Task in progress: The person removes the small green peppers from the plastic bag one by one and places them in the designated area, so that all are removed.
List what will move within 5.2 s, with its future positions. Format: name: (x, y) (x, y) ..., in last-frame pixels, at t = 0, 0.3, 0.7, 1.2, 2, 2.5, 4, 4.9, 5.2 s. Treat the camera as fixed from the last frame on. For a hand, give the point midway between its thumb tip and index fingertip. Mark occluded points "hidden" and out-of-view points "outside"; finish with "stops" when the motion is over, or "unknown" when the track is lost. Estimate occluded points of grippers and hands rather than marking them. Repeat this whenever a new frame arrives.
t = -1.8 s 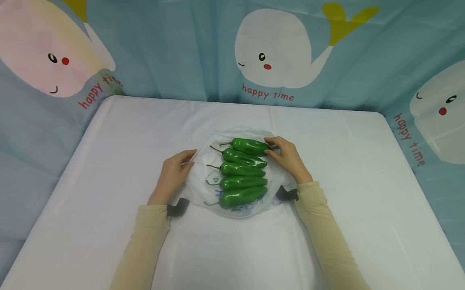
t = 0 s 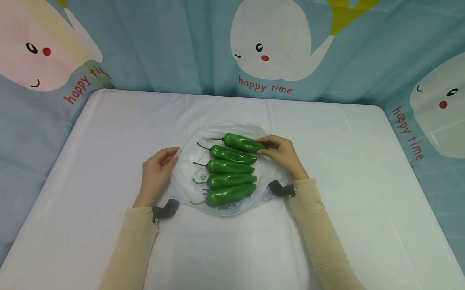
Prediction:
green pepper: (245, 143) (247, 143) (251, 138) (257, 131) (272, 121) (283, 119) (284, 124) stops
right hand: (253, 147) (256, 146) (261, 143) (266, 138) (279, 131) (288, 129) (288, 133) (291, 132) (293, 131)

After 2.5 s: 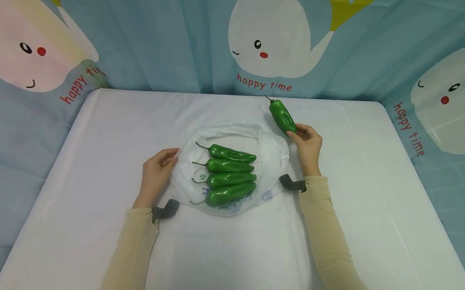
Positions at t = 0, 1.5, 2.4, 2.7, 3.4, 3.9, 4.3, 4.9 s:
right hand: (288, 127) (288, 131) (291, 130) (292, 129) (284, 124) (264, 133) (250, 145) (241, 155)

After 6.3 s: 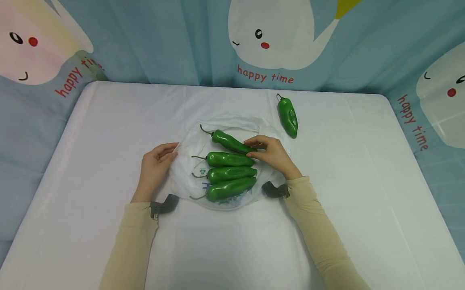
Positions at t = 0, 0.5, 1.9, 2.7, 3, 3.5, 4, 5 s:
green pepper: (232, 143) (233, 140) (235, 138) (241, 131) (244, 129) (252, 122) (258, 118) (279, 111)
right hand: (241, 150) (243, 148) (245, 147) (251, 142) (253, 140) (262, 135) (267, 132) (286, 125)

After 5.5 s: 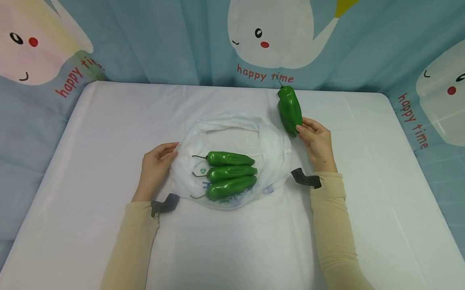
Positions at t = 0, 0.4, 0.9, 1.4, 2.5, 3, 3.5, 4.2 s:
green pepper: (291, 109) (298, 109) (304, 110) (304, 116) stops
right hand: (295, 121) (300, 121) (305, 122) (306, 125) (307, 129) (306, 129) (306, 128) (314, 126)

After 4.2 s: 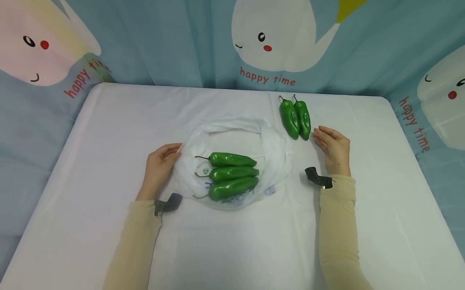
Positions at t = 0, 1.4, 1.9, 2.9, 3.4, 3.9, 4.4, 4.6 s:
green pepper: (232, 160) (232, 160) (232, 160) (231, 160) (232, 160) (232, 157) (233, 153) (234, 150)
right hand: (315, 128) (270, 131) (249, 150) (242, 159) (243, 160) (244, 159) (245, 157) (247, 153)

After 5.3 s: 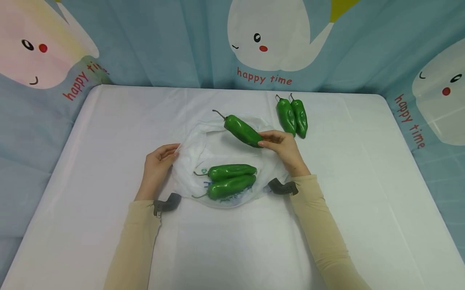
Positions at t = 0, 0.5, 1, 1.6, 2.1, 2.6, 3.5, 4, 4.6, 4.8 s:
green pepper: (244, 131) (257, 120) (270, 115) (282, 112) (296, 110) (307, 109) (317, 117) (314, 121) stops
right hand: (254, 138) (266, 130) (277, 125) (289, 122) (302, 121) (312, 121) (319, 126) (318, 128) (320, 132) (320, 135)

